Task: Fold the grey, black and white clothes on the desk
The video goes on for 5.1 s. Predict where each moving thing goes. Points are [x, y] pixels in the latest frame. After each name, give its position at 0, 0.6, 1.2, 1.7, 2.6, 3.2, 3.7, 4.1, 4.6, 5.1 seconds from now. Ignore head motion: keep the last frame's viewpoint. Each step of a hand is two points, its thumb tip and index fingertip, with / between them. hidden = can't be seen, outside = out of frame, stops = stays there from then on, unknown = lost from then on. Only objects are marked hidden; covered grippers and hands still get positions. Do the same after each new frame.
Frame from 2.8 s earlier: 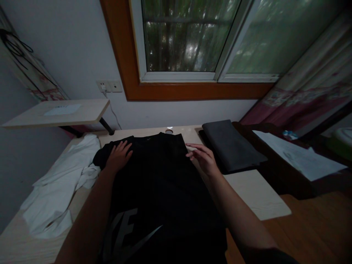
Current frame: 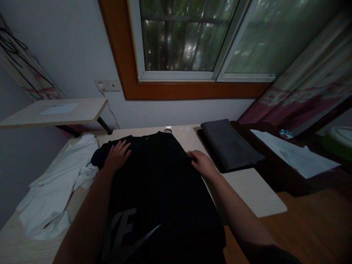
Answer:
left hand: [130, 151]/[130, 144] [153, 159]/[152, 157] [171, 144]/[172, 140] [175, 142]/[177, 135] [183, 174]/[183, 164] [174, 163]/[177, 162] [172, 164]/[178, 158] [172, 162]/[175, 153] [156, 153]/[157, 145] [137, 149]/[132, 142]
right hand: [191, 160]/[187, 157] [195, 163]/[189, 160] [195, 163]/[189, 159] [194, 164]/[190, 162] [196, 161]/[195, 162] [195, 162]/[195, 160] [194, 157]/[192, 156] [184, 151]/[178, 141] [169, 148]/[169, 140] [168, 147]/[172, 139]

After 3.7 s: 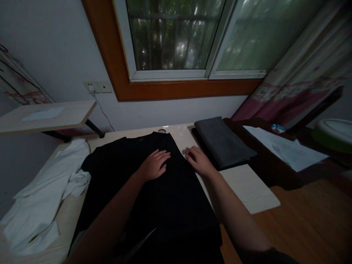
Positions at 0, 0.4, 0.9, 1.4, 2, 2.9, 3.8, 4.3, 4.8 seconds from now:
black Nike T-shirt: [150, 193] [151, 193] [150, 192] [151, 192] [160, 189] [161, 191] stops
left hand: [166, 166]/[172, 159] [166, 163]/[169, 154] [150, 155]/[151, 146] [131, 151]/[124, 144] [137, 150]/[131, 142] [135, 153]/[132, 145] stops
right hand: [188, 157]/[186, 156] [178, 151]/[171, 142] [163, 148]/[162, 141] [162, 148]/[166, 140] [175, 147]/[178, 138] [168, 145]/[173, 139] [176, 144]/[181, 137] [175, 145]/[177, 138] [171, 149]/[173, 141]

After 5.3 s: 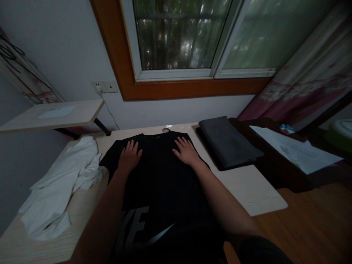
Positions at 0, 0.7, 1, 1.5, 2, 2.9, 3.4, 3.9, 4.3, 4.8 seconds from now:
left hand: [141, 151]/[137, 143] [138, 145]/[133, 139] [139, 144]/[137, 137] [145, 145]/[142, 138] [145, 145]/[141, 137] [142, 148]/[139, 141] [135, 145]/[137, 140] [113, 152]/[107, 143] [109, 150]/[101, 140] [136, 161]/[139, 148]

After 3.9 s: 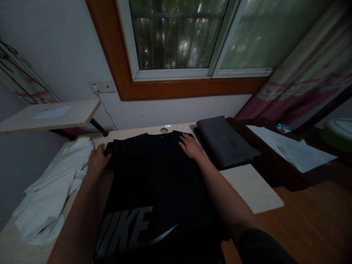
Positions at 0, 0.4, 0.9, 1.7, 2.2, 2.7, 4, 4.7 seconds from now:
left hand: [110, 153]/[103, 145] [105, 151]/[97, 141] [133, 162]/[136, 149] [119, 172]/[121, 167] [116, 173]/[123, 165] [116, 177]/[128, 169] [127, 175]/[131, 168] [123, 173]/[129, 164]
right hand: [179, 143]/[180, 137] [180, 143]/[180, 137] [180, 143]/[180, 137] [142, 174]/[139, 164] [133, 172]/[134, 170] [136, 156]/[135, 148] [188, 154]/[185, 147] [184, 153]/[183, 145]

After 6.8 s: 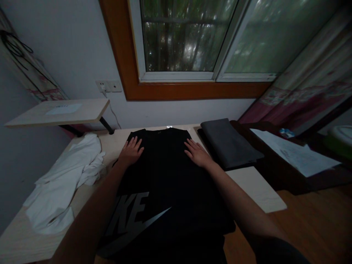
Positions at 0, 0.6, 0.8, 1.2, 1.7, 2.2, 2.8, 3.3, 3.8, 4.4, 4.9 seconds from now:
black Nike T-shirt: [164, 183] [163, 180] [163, 180] [162, 180] [162, 184] [162, 187] [162, 187] [162, 180] [161, 173] [161, 180] [160, 180]
left hand: [143, 149]/[141, 140] [141, 146]/[139, 138] [141, 146]/[139, 137] [141, 146]/[139, 138] [137, 152]/[139, 147] [133, 178]/[136, 164] [134, 180]/[136, 165] [133, 171]/[136, 158] [135, 159]/[136, 149] [131, 172]/[134, 160] [128, 175]/[130, 162]
right hand: [185, 152]/[184, 143] [188, 146]/[186, 139] [182, 147]/[181, 139] [176, 154]/[175, 144] [184, 163]/[181, 151] [185, 165]/[182, 153] [192, 170]/[188, 159] [189, 161]/[185, 151] [185, 152]/[182, 144] [185, 163]/[180, 152] [181, 162]/[177, 151]

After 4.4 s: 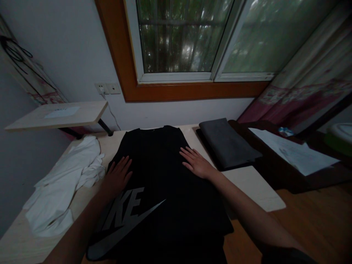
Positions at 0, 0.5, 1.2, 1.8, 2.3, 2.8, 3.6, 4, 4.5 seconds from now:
black Nike T-shirt: [160, 180] [158, 181] [162, 174] [161, 172] [161, 174] [161, 174] [161, 168] stops
left hand: [131, 174]/[133, 161] [127, 176]/[129, 163] [137, 156]/[139, 147] [135, 151]/[136, 142] [130, 160]/[134, 152] [130, 162]/[133, 154] [132, 151]/[136, 143] [132, 149]/[135, 142] [130, 160]/[132, 152]
right hand: [183, 164]/[179, 153] [179, 162]/[175, 151] [187, 151]/[186, 142] [183, 144]/[183, 136] [189, 148]/[185, 142] [184, 158]/[180, 149] [182, 145]/[179, 139] [183, 143]/[179, 137] [187, 149]/[184, 143]

